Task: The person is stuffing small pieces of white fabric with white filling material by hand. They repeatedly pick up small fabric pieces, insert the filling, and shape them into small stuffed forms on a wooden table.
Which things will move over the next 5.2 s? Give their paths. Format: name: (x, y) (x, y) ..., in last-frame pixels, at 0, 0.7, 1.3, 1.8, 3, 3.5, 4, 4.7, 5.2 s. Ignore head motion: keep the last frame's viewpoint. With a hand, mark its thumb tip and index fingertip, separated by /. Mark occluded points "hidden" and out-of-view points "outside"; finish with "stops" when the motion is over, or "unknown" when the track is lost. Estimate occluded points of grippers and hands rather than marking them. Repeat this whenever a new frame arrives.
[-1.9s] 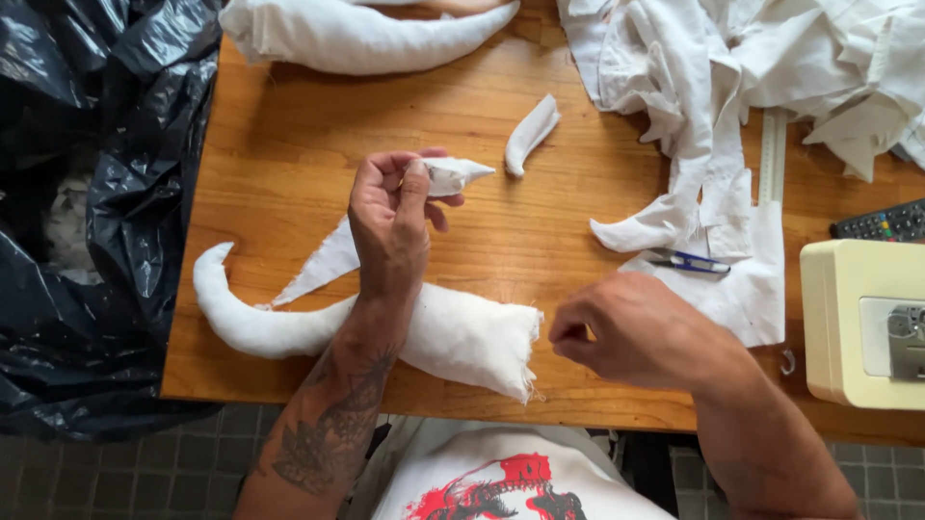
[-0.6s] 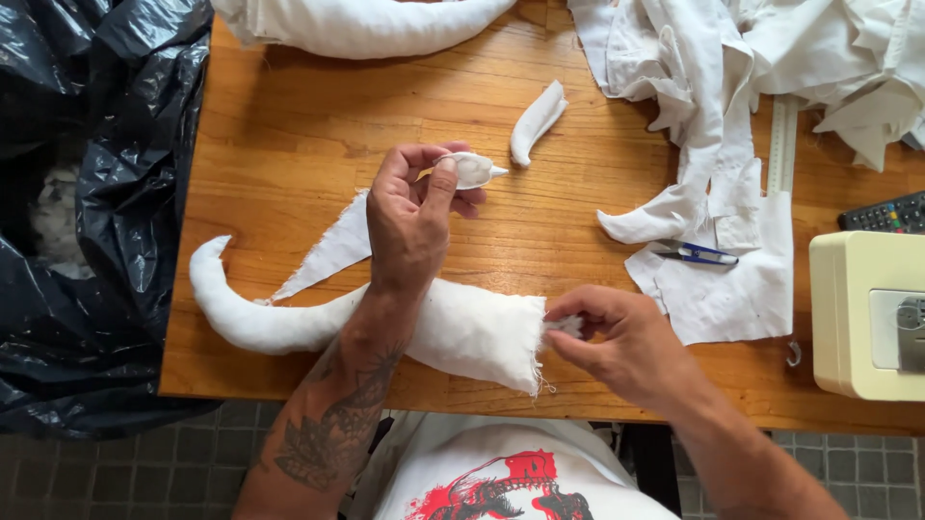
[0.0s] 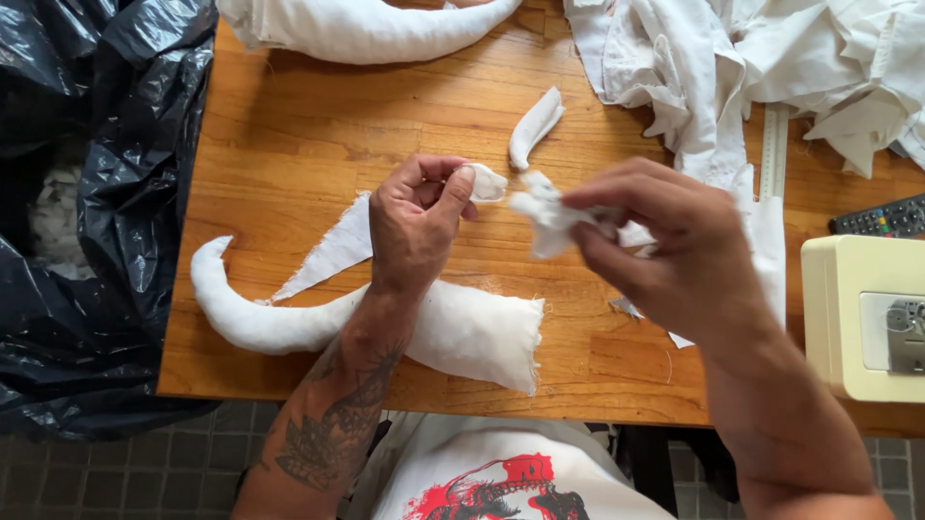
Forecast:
small white fabric horn pouch: (486, 183) (452, 191) (475, 194) (488, 167) (482, 170) (482, 173) (494, 186) (500, 193) (500, 203)
wad of white filling: (556, 214) (481, 189) (489, 201) (484, 210) (499, 189) (497, 185) (489, 217) (513, 220) (507, 195)
left hand: (470, 171)/(467, 170) (467, 180)/(472, 171) (478, 182)/(484, 180) (465, 166)/(470, 165) (478, 177)/(480, 174) (472, 169)/(474, 166) (488, 180)/(489, 180) (490, 182)/(491, 181) (498, 183)/(501, 183)
right hand: (571, 231)/(563, 201) (488, 197)/(485, 179) (491, 189)/(488, 167) (505, 205)/(486, 194) (510, 183)/(496, 174) (488, 185)/(496, 151) (496, 188)/(500, 178) (485, 201)/(488, 182) (499, 201)/(495, 191)

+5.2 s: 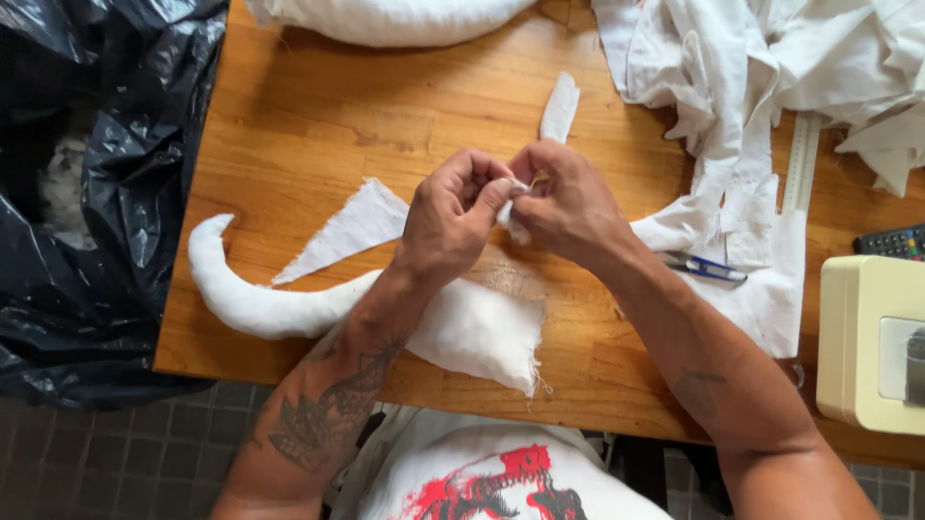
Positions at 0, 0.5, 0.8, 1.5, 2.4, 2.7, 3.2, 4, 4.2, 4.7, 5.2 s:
small white fabric horn pouch: (510, 199) (505, 178) (520, 191) (506, 187) (498, 182) (515, 185) (532, 181) (507, 178) (512, 178) (516, 167) (508, 163)
wad of white filling: (518, 192) (514, 167) hidden hidden hidden hidden hidden hidden hidden hidden hidden
left hand: (509, 179)/(513, 179) (492, 167)/(494, 163) (509, 183)/(511, 181) (495, 171)/(503, 170) (490, 169)/(494, 167) (505, 183)/(510, 179) (512, 193)/(534, 157) (485, 170)/(516, 176) (492, 175)/(524, 173) (498, 178)/(526, 174) (497, 175)/(514, 165)
right hand: (510, 198)/(507, 187) (502, 198)/(504, 179) (496, 191)/(511, 178) (503, 185)/(502, 169) (495, 194)/(495, 171) (496, 187)/(507, 166) (542, 187)/(559, 178) (528, 196)/(532, 186) (518, 203)/(517, 174) (504, 196)/(510, 180) (514, 175)/(521, 169)

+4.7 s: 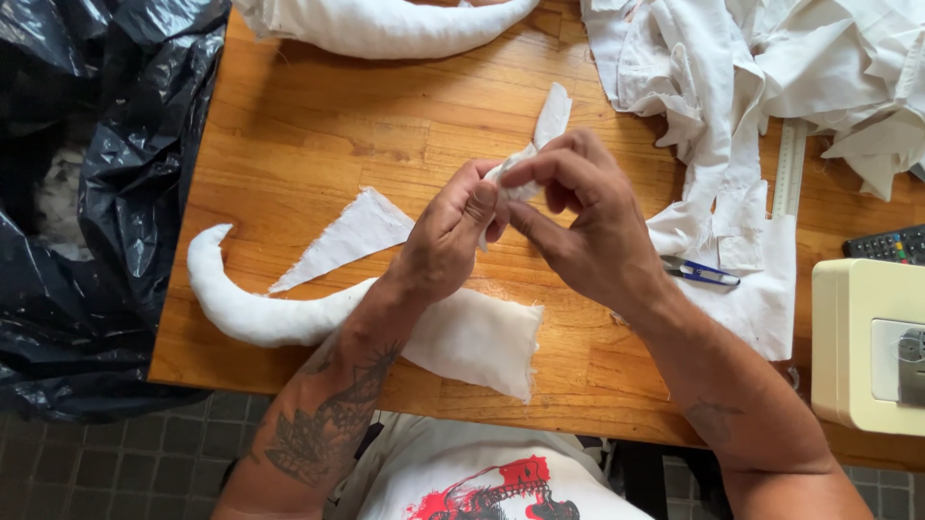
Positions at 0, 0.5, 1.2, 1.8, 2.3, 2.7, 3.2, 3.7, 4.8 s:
small white fabric horn pouch: (509, 173) (501, 169) (503, 168) (495, 178) (498, 202) (490, 251) (493, 206) (505, 204) (518, 168)
left hand: (491, 184)/(519, 181) (491, 182)/(507, 172) (485, 178)/(507, 176) (479, 174)/(506, 175) (491, 199)/(524, 194) (502, 204)/(516, 230) (467, 179)/(513, 206) (494, 209)/(529, 214) (504, 195)/(533, 194)
right hand: (497, 202)/(503, 186) (507, 182)/(514, 175) (501, 198)/(515, 189) (518, 200)/(512, 155) (487, 243)/(499, 218) (476, 280)/(497, 254) (505, 227)/(498, 196) (492, 238)/(504, 224) (516, 196)/(526, 177)

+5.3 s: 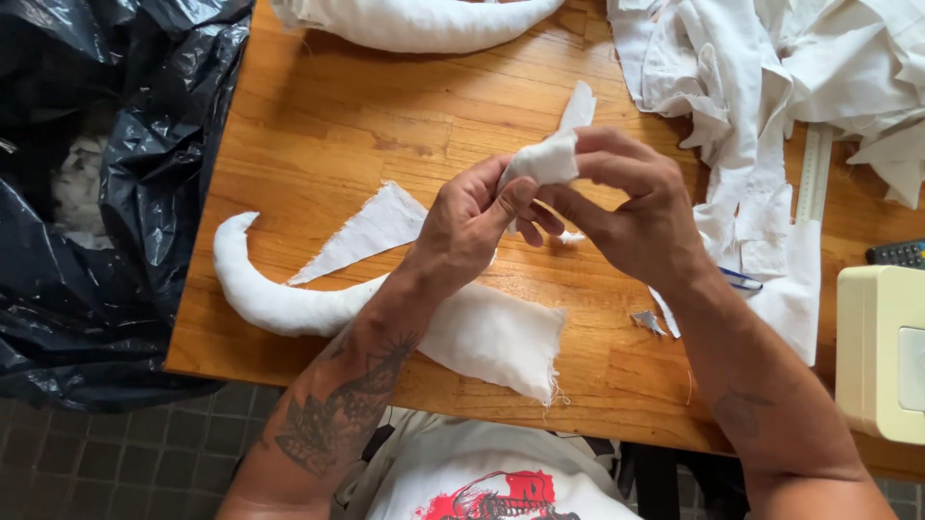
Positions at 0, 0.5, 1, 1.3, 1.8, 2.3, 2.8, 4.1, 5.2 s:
small white fabric horn pouch: (541, 163) (533, 166) (528, 187) (537, 183) (520, 215) (516, 222) (552, 160) (549, 167) (536, 184)
left hand: (531, 183)/(551, 174) (532, 183)/(548, 174) (539, 192)/(552, 189) (536, 178)/(556, 159) (531, 173)/(535, 183) (528, 183)/(529, 191) (546, 202)/(535, 144) (524, 176)/(537, 158) (536, 174)/(547, 165)
right hand: (541, 191)/(544, 171) (527, 190)/(539, 170) (521, 214)/(544, 207) (534, 205)/(545, 193) (519, 223)/(531, 227) (504, 261)/(515, 248) (545, 194)/(567, 154) (557, 204)/(572, 142) (528, 202)/(557, 205)

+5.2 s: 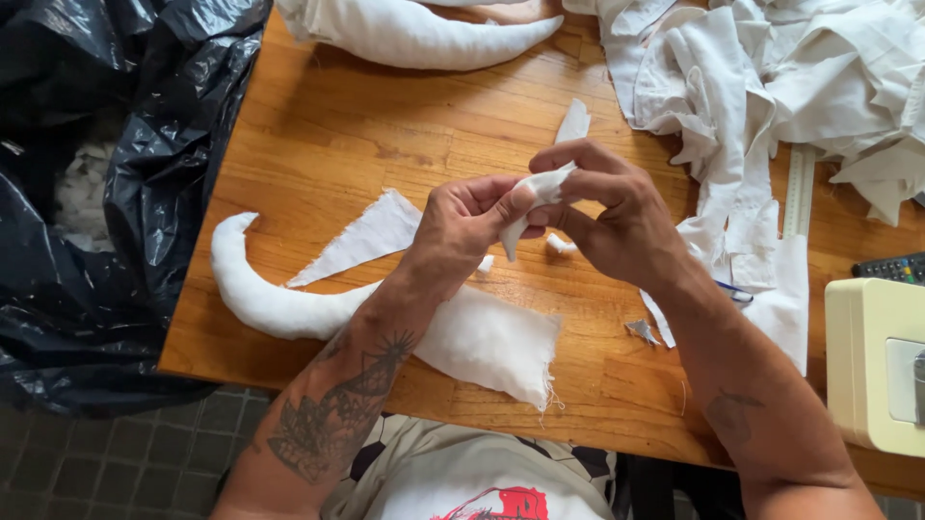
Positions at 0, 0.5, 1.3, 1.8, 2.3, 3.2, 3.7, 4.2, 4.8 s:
small white fabric horn pouch: (533, 196) (549, 204) (534, 214) (533, 186) (501, 158) (495, 163) (497, 163) (498, 151) (486, 163)
left hand: (534, 186)/(544, 179) (545, 210)/(563, 172) (524, 195)/(542, 201) (523, 182)/(526, 209) (475, 145)/(498, 159) (470, 145)/(493, 170) (472, 147)/(493, 172) (469, 140)/(485, 163) (465, 147)/(487, 165)
right hand: (525, 213)/(553, 217) (544, 185)/(551, 202) (537, 191)/(545, 214) (542, 204)/(558, 190) (548, 255)/(550, 243) (542, 314)/(527, 321) (566, 313)/(560, 321) (563, 368)/(563, 367) (527, 381)/(512, 368)

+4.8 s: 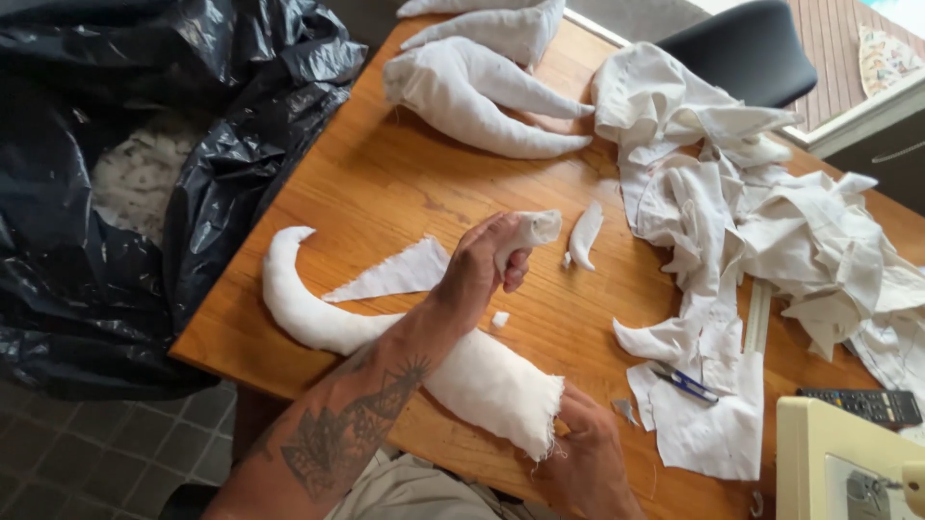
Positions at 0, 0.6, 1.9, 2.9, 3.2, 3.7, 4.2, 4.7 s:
small white fabric horn pouch: (529, 233) (547, 249) (554, 252) (560, 260) (562, 259) (552, 262) (540, 270) (531, 281)
wad of white filling: hidden (626, 333) (587, 247) (587, 242) (590, 235) (583, 240) (563, 242) hidden
left hand: (516, 216)/(529, 235) (533, 227)/(549, 258) (546, 239)/(554, 254) (557, 253)/(571, 259) (556, 255)/(568, 253) (551, 255)/(574, 245) (547, 253)/(575, 232) (549, 247)/(576, 228)
right hand: (525, 434)/(515, 418) (641, 338)/(643, 317) (595, 252)/(578, 250) (588, 245)/(587, 249) (596, 251)/(584, 241) (581, 256)/(575, 250) (546, 287)/(550, 269) (545, 274)/(545, 253)

